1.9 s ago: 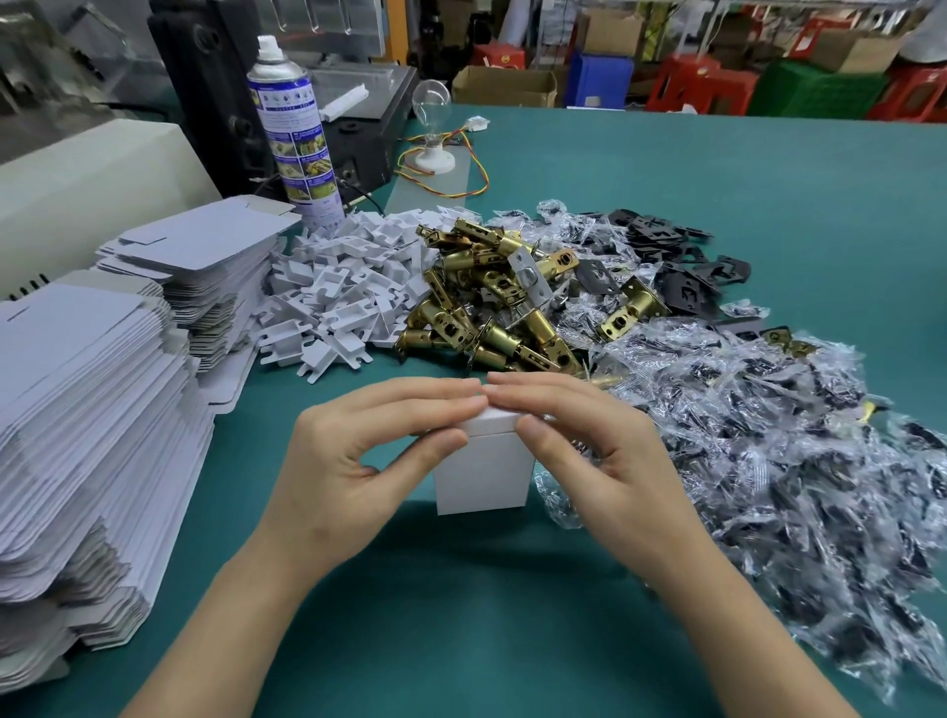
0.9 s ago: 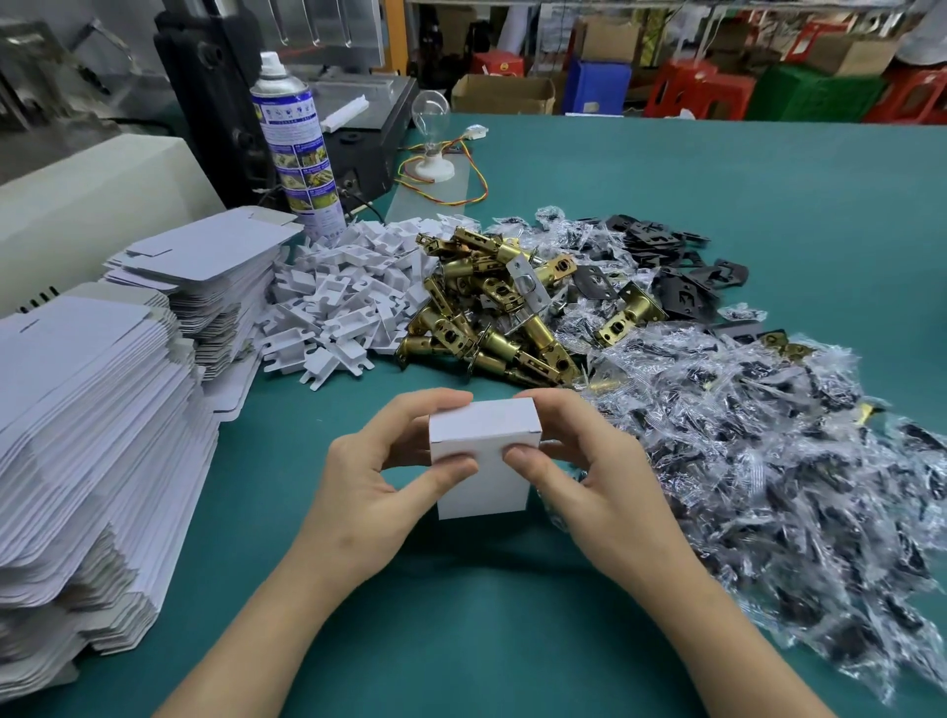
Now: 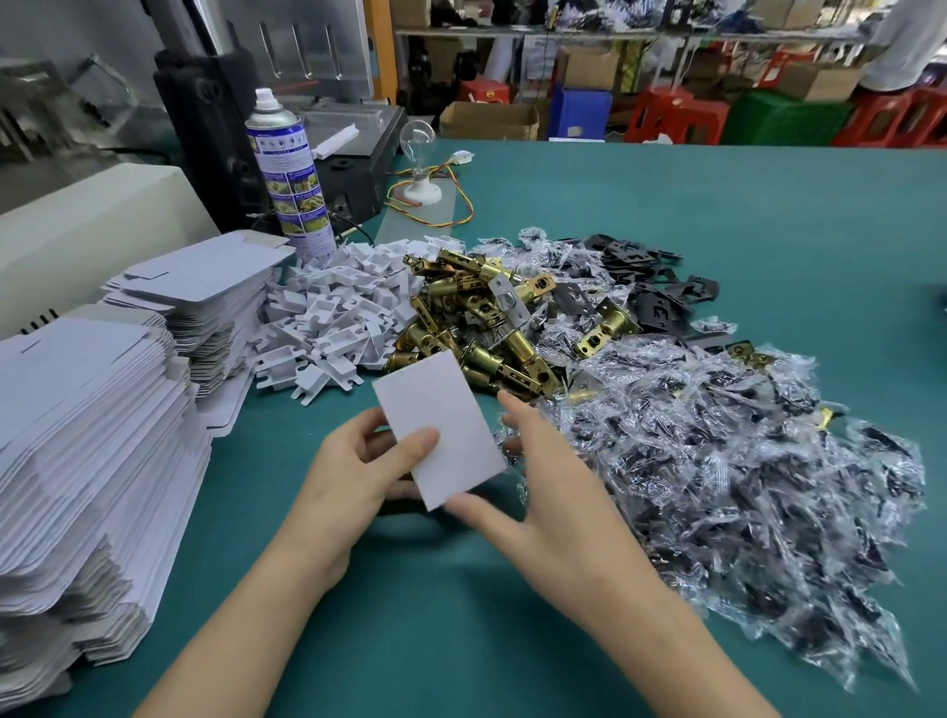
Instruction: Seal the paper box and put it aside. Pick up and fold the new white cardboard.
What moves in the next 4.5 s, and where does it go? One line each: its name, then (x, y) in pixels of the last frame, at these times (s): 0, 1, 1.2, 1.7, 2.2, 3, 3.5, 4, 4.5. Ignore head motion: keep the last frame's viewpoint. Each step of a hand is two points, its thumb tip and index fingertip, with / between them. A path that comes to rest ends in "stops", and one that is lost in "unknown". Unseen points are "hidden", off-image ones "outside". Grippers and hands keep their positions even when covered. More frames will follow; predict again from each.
small white paper box: (440, 429) (766, 260) (764, 287) (735, 286) (748, 295) stops
white folding cardboard box: (207, 266) (207, 266) (207, 266) (207, 266) (207, 266) (180, 271) (250, 245) (491, 376) (456, 430)
left hand: (429, 436)/(426, 409) (491, 398)/(516, 409) (500, 402)/(522, 410) (511, 407)/(525, 416) (514, 405)/(530, 412) (284, 290)/(261, 240) (218, 241)/(241, 223) (453, 392)/(438, 320) (445, 384)/(440, 333)
right hand: (446, 497)/(503, 379) (749, 281)/(804, 249) (751, 307)/(802, 288) (717, 314)/(757, 288) (620, 255)/(655, 220) (440, 436)/(434, 383) (453, 423)/(446, 374) (524, 367)/(526, 340) (465, 396)/(456, 365)

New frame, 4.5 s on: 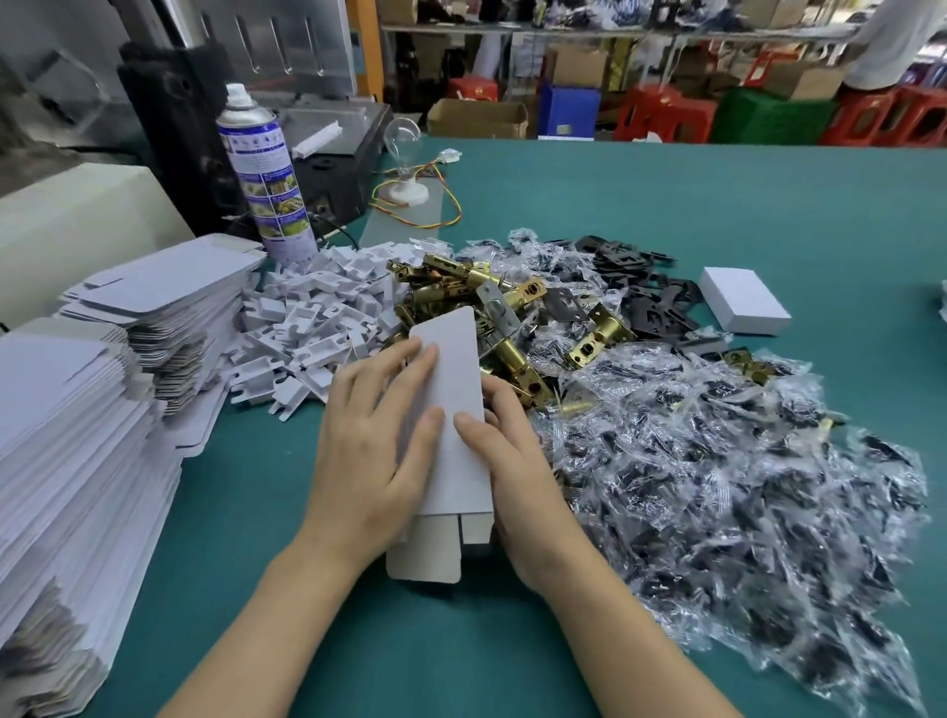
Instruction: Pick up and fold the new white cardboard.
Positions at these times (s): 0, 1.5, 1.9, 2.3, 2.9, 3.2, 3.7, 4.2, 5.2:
white folding cardboard box: (444, 444) (447, 478) (450, 485) (470, 458) (439, 442) (445, 442) (421, 436) (431, 463) (434, 520)
left hand: (430, 401)/(425, 345) (388, 376)/(394, 386) (380, 381)/(376, 351) (434, 392)/(434, 366) (421, 413)/(437, 395) (422, 415)/(441, 396) (425, 387)/(457, 374) (427, 398)/(430, 351) (435, 405)/(458, 423)
right hand: (452, 414)/(441, 380) (476, 400)/(388, 421) (469, 399)/(380, 459) (483, 387)/(429, 415) (451, 414)/(440, 394) (463, 419)/(445, 397) (458, 393)/(444, 345) (464, 401)/(480, 344) (500, 383)/(488, 427)

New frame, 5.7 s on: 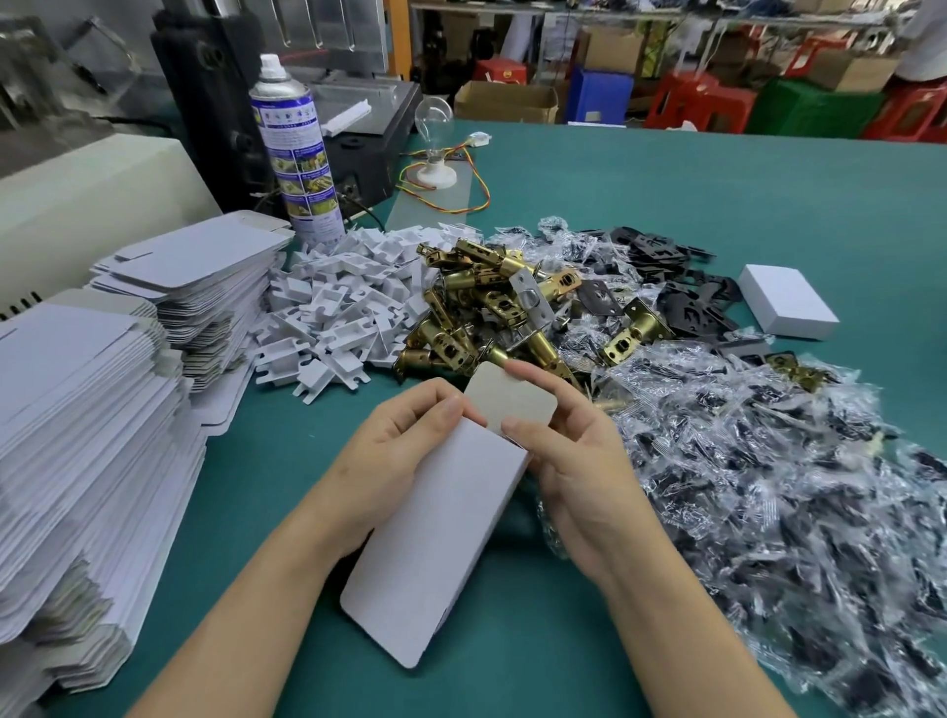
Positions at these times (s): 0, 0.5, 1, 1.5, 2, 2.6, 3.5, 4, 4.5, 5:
white folding cardboard box: (444, 515) (438, 521) (430, 544) (439, 546) (504, 437) (482, 430) (466, 418) (468, 425) (461, 426) (452, 505)
left hand: (469, 397)/(480, 431) (464, 401)/(468, 398) (458, 388)/(460, 410) (460, 398)/(471, 407) (556, 478)/(494, 342) (500, 463)/(481, 350) (490, 438)/(492, 350) (496, 440)/(499, 356) (493, 430)/(494, 350) (433, 378)/(449, 374)
right hand: (497, 429)/(500, 370) (497, 400)/(476, 389) (482, 413)/(465, 413) (501, 407)/(475, 413) (563, 376)/(555, 380) (530, 394)/(524, 385) (490, 416)/(479, 356) (526, 393)/(503, 389) (493, 405)/(488, 384) (517, 397)/(497, 395)

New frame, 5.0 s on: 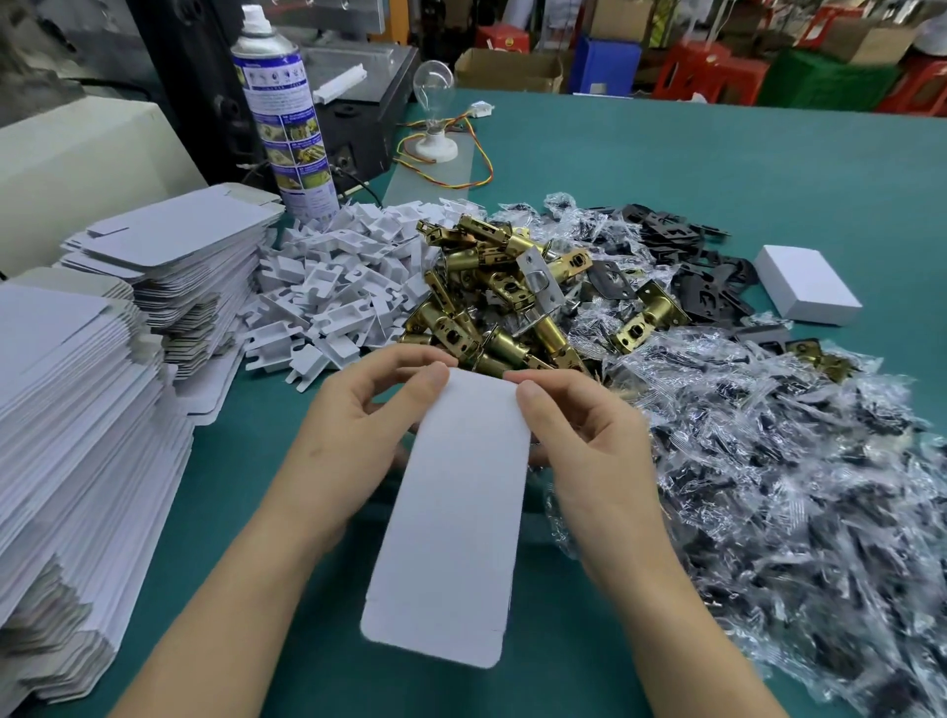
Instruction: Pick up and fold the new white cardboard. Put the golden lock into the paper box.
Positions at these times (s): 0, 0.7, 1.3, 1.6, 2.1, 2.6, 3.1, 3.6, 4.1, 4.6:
white folding cardboard box: (456, 503) (479, 512) (429, 417) (471, 381) (496, 437) (493, 438) (493, 437) (487, 426) (485, 429) (483, 437)
golden lock latch: (567, 265) (567, 265) (567, 265) (567, 265) (567, 265) (558, 267) (556, 271) (567, 146) (503, 357) (514, 409)
left hand: (435, 367)/(452, 362) (440, 389)/(446, 401) (411, 441)/(432, 440) (437, 359)/(467, 355) (504, 446)/(499, 394) (502, 444)/(498, 397) (501, 442)/(501, 393) (493, 432)/(491, 383) (491, 433)/(482, 388) (498, 459)/(489, 402)
right hand: (526, 388)/(505, 386) (523, 390)/(496, 400) (453, 457)/(456, 395) (465, 438)/(487, 396) (586, 209)/(580, 262) (568, 250)/(575, 277) (569, 256)/(583, 262) (594, 113)/(629, 92) (501, 348)/(516, 298) (488, 422)/(492, 386)

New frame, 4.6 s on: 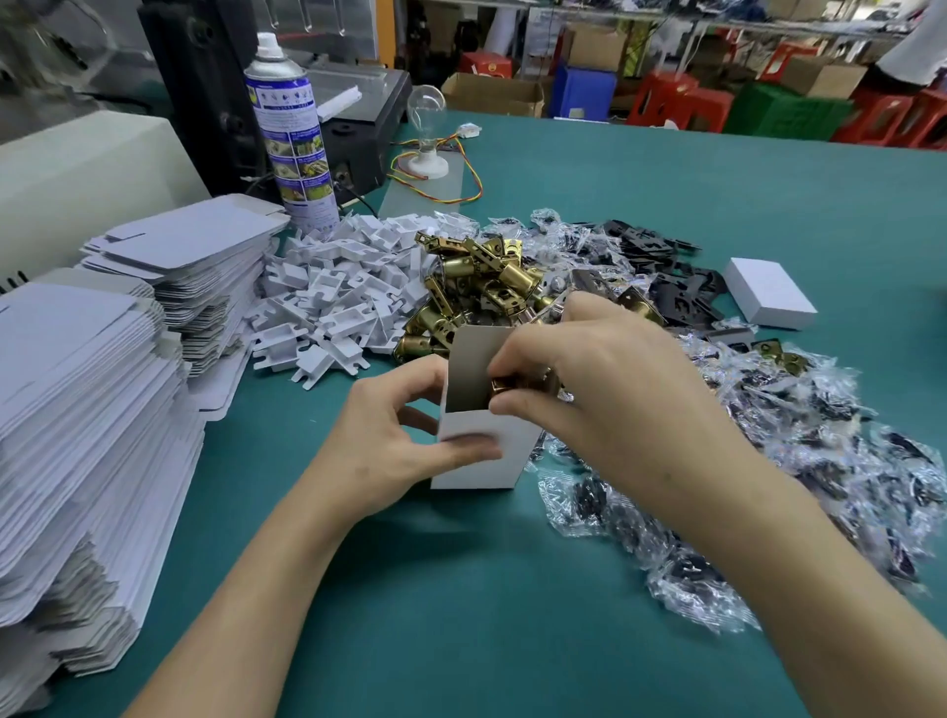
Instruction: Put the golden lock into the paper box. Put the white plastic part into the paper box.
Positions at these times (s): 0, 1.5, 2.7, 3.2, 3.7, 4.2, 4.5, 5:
left hand: (500, 441)/(490, 391) (340, 319)/(366, 312) (489, 321)/(460, 299) (462, 386)/(465, 380) (489, 454)/(464, 347) (489, 478)/(506, 417) (492, 478)/(506, 421) (492, 476)/(503, 429)
right hand: (492, 405)/(495, 373) (473, 448)/(496, 393) (479, 459)/(494, 391) (480, 457)/(495, 391) (478, 453)/(497, 384) (614, 317)/(622, 328) (593, 326)/(594, 311) (678, 288)/(672, 281)

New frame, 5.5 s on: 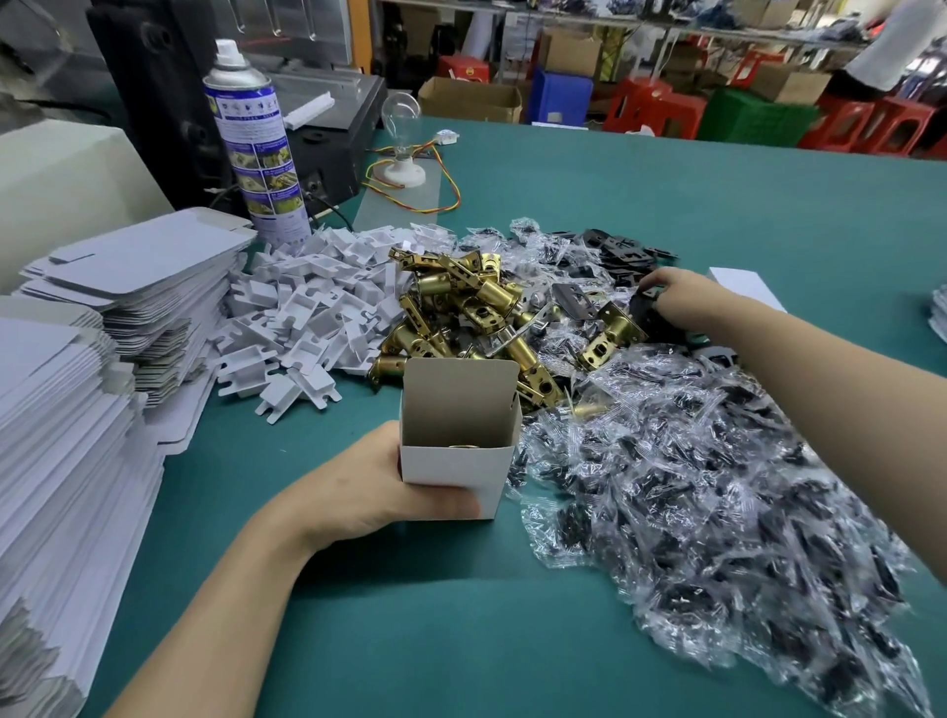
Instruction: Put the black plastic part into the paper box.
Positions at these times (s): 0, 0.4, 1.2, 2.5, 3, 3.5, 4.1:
black plastic plate: hidden (646, 300) (632, 250) (438, 423) (471, 405) (443, 405) (424, 404)
left hand: (473, 506)/(486, 449) (475, 508)/(486, 445) (472, 511)/(485, 441) (474, 498)/(485, 448) (481, 482)/(483, 444) stops
right hand: (667, 300)/(637, 291) (658, 300)/(642, 294) (688, 249)/(635, 230) (466, 402)/(452, 384) (492, 398)/(448, 375) (461, 395)/(411, 366) (462, 387)/(407, 385)

